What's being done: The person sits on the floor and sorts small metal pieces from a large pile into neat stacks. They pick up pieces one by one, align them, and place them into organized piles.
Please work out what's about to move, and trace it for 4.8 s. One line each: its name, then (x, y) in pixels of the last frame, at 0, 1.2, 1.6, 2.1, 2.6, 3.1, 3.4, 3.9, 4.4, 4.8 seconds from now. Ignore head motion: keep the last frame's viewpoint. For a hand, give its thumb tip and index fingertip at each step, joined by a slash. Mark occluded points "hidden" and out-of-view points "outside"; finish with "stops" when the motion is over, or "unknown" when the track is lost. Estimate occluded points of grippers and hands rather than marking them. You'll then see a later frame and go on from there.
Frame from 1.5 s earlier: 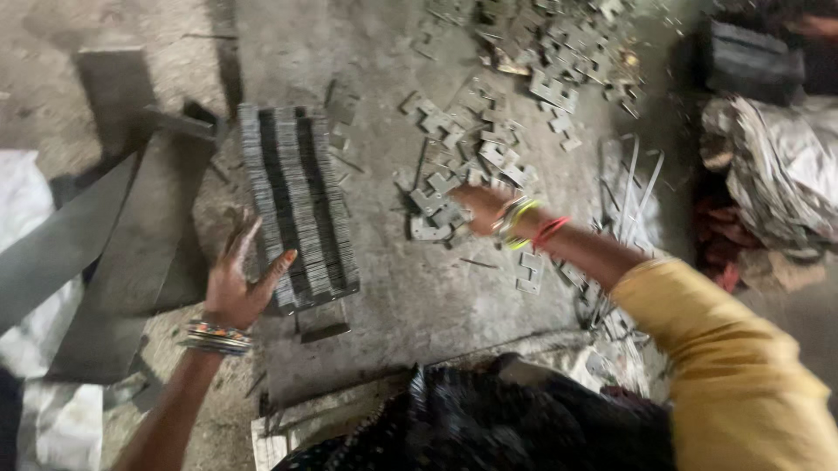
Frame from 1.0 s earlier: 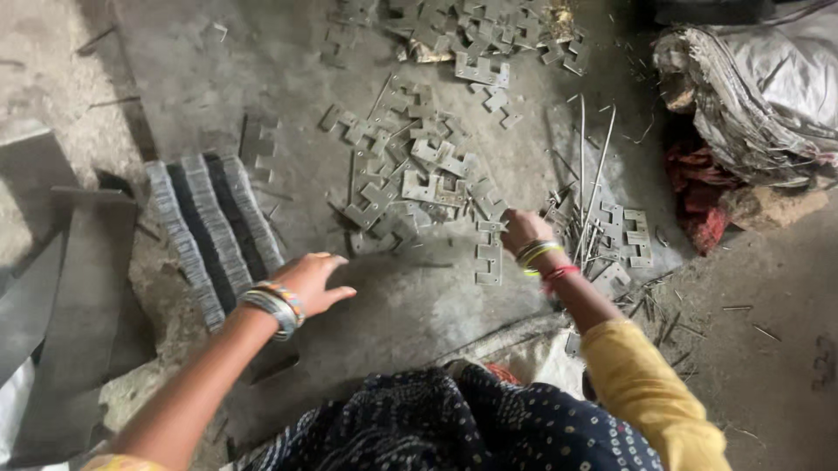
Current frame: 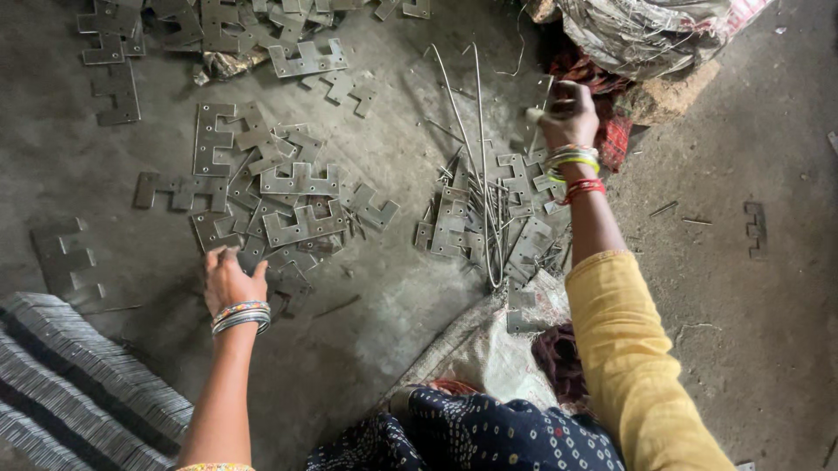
handful of E-shaped metal plates: (220, 235) (229, 282) (286, 313) (258, 366) (260, 373) (283, 369) (281, 375) (280, 354) (263, 368) (263, 369)
thin notched metal scrap: (540, 115) (502, 103) stops
left hand: (264, 265)/(238, 250) (248, 289)/(222, 294) (244, 314)/(242, 304) (261, 356)/(239, 347) (263, 366)/(258, 354) (226, 355)/(272, 336) (259, 359)/(279, 343) (229, 353)/(271, 327) (247, 367)/(254, 345) (194, 387)/(222, 361)
right hand: (534, 119)/(556, 98) (311, 221)/(289, 207) (290, 281)/(280, 249) (306, 277)/(299, 231) (317, 267)/(324, 247) (289, 285)/(262, 276) (349, 206)/(345, 191) (306, 291)/(295, 264) (338, 250)/(324, 242) (275, 297)/(251, 269)

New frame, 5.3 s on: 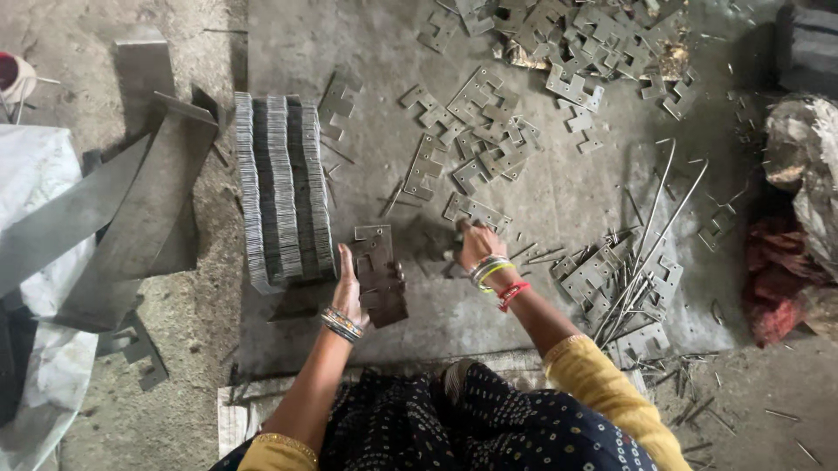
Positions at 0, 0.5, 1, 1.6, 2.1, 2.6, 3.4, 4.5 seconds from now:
handful of E-shaped metal plates: (380, 275) (386, 283) (391, 283) (399, 280) (395, 274) (411, 273) (379, 280) (391, 286)
left hand: (338, 249)/(381, 253) (355, 251)/(388, 267) (355, 252)/(378, 256) (354, 251)/(371, 251) (394, 265)/(395, 253) (393, 257)/(397, 256) (391, 273)/(387, 268) (366, 257)/(385, 261)
right hand: (460, 252)/(463, 230) (463, 258)/(460, 240) (483, 262)/(464, 245) (476, 230)/(483, 206) (486, 239)/(487, 228) (457, 247)/(456, 227) (456, 289)/(448, 259) (458, 266)/(441, 251)

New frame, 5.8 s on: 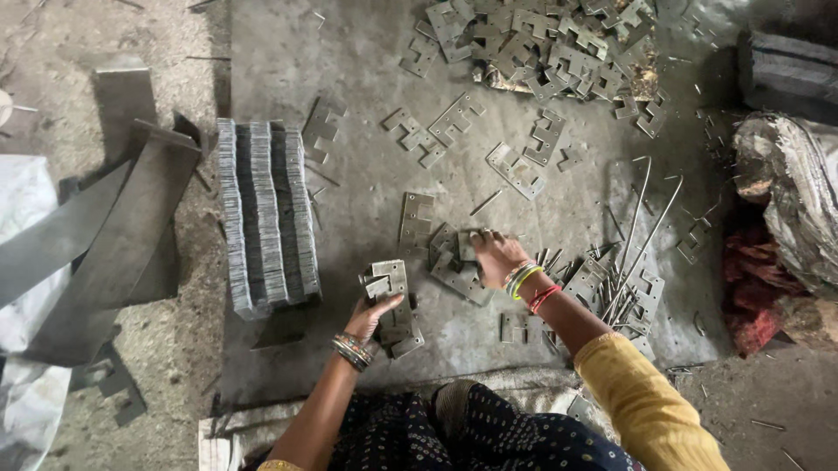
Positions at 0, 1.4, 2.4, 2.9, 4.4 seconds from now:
handful of E-shaped metal plates: (393, 307) (388, 312) (384, 316) (382, 311) (376, 312)
left hand: (395, 300)/(394, 291) (369, 289)/(370, 281) (366, 291)/(383, 293) (361, 286)/(381, 290) (349, 299)/(377, 299)
right hand: (487, 265)/(477, 238) (464, 251)/(467, 233) (473, 252)/(469, 223) (473, 275)/(470, 255) (418, 246)/(418, 213)

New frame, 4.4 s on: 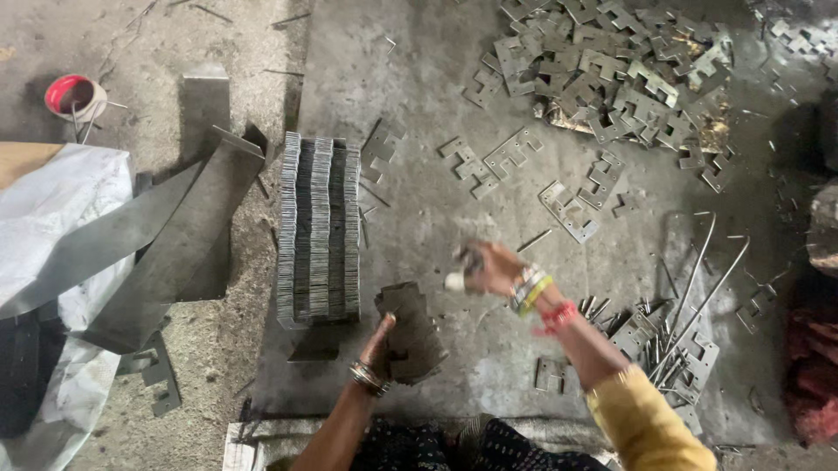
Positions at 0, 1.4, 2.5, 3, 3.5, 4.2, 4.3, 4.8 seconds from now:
handful of E-shaped metal plates: (410, 332) (411, 356) (417, 353) (412, 347) (408, 349) (478, 341) (469, 333) (460, 345)
left hand: (387, 316)/(412, 319) (388, 329)/(400, 330) (375, 311)/(399, 306) (394, 324)/(400, 317) (391, 329)/(400, 326) (473, 363)/(465, 320) (470, 334)/(455, 307) (408, 301)/(429, 286)
right hand: (461, 273)/(464, 239) (484, 310)/(484, 275) (509, 350)/(486, 334) (495, 323)/(494, 299) (497, 324)/(496, 301) (475, 364)/(491, 316) (475, 361)/(490, 316) (472, 358)/(481, 318)

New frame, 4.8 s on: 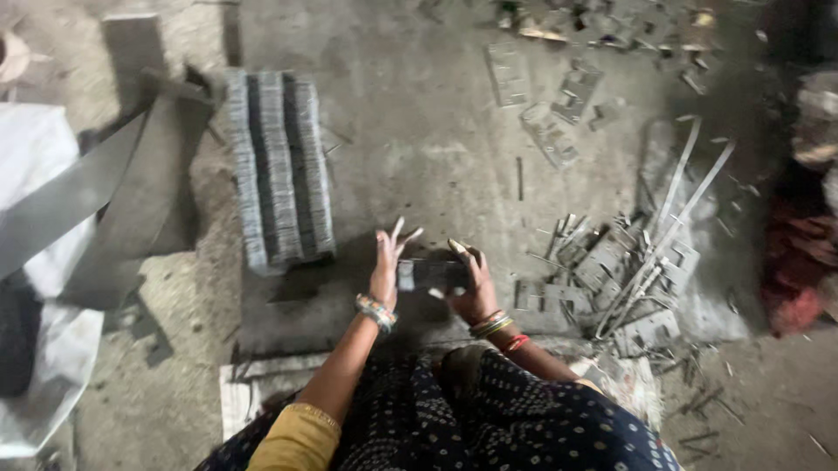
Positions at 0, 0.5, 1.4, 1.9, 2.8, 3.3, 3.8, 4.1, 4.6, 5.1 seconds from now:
bent wire hook tool: (672, 222) (672, 222) (672, 222) (685, 196) (710, 146) outside (643, 25) (627, 78) (631, 162) (734, 165)
worn tan sack piece: (609, 24) (609, 24) (609, 24) (609, 24) (609, 24) (609, 24) (609, 24) (585, 55) (517, 115) (537, 106)
handful of E-shaped metal plates: (432, 275) (398, 257) (302, 275) (320, 292) hidden hidden hidden hidden hidden hidden
heap of E-shaped metal plates: (602, 16) (602, 16) (602, 16) (602, 16) (602, 16) (602, 16) (602, 16) (571, 1) (528, 72) (541, 58)
left hand: (380, 238)/(402, 223) (182, 264)/(202, 241) (256, 269)/(255, 262) (266, 250)/(241, 250) (467, 216)/(456, 197) (491, 202)/(467, 164) (493, 207)/(470, 169) (497, 195)/(488, 181) (537, 224)/(532, 233) (540, 201)/(526, 211)
right hand: (446, 286)/(451, 247) (395, 285)/(407, 248) (302, 322)/(336, 253) (469, 259)/(492, 225) (685, 220)/(704, 219) (659, 31)/(673, 40) (595, 114)/(610, 103) (575, 165)/(591, 149) (596, 253)/(626, 227) (678, 218)/(709, 206)

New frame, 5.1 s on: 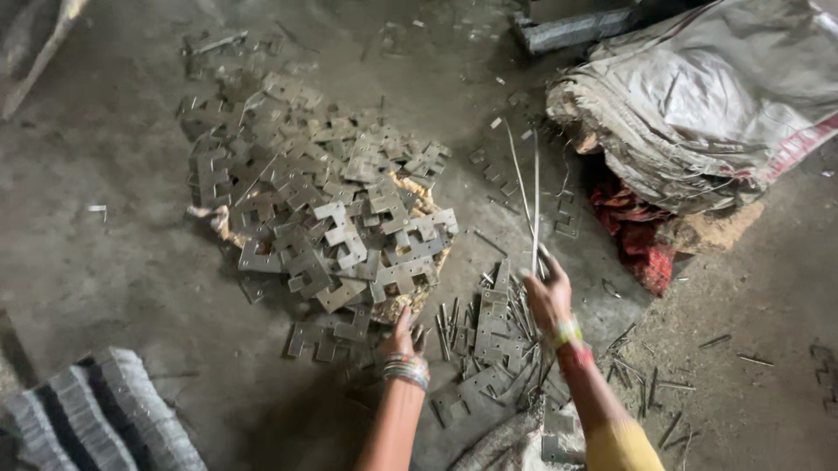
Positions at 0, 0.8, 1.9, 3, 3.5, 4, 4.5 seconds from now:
bent wire hook tool: (529, 209) (476, 255) (366, 200) (285, 101) (357, 267) (371, 142) (384, 194)
worn tan sack piece: (347, 229) (324, 216) outside outside outside outside (292, 38)
heap of E-shaped metal plates: (321, 190) (304, 187) (302, 208) (299, 181) (337, 253) (346, 241) (346, 241)
left hand: (406, 311)/(402, 322) (366, 268)/(368, 271) unknown
right hand: (522, 270)/(540, 242) (485, 342)/(496, 306) (407, 279)/(415, 243) (319, 142)/(320, 131) (428, 346)/(426, 315) (390, 211)/(404, 188) (425, 262)/(423, 237)

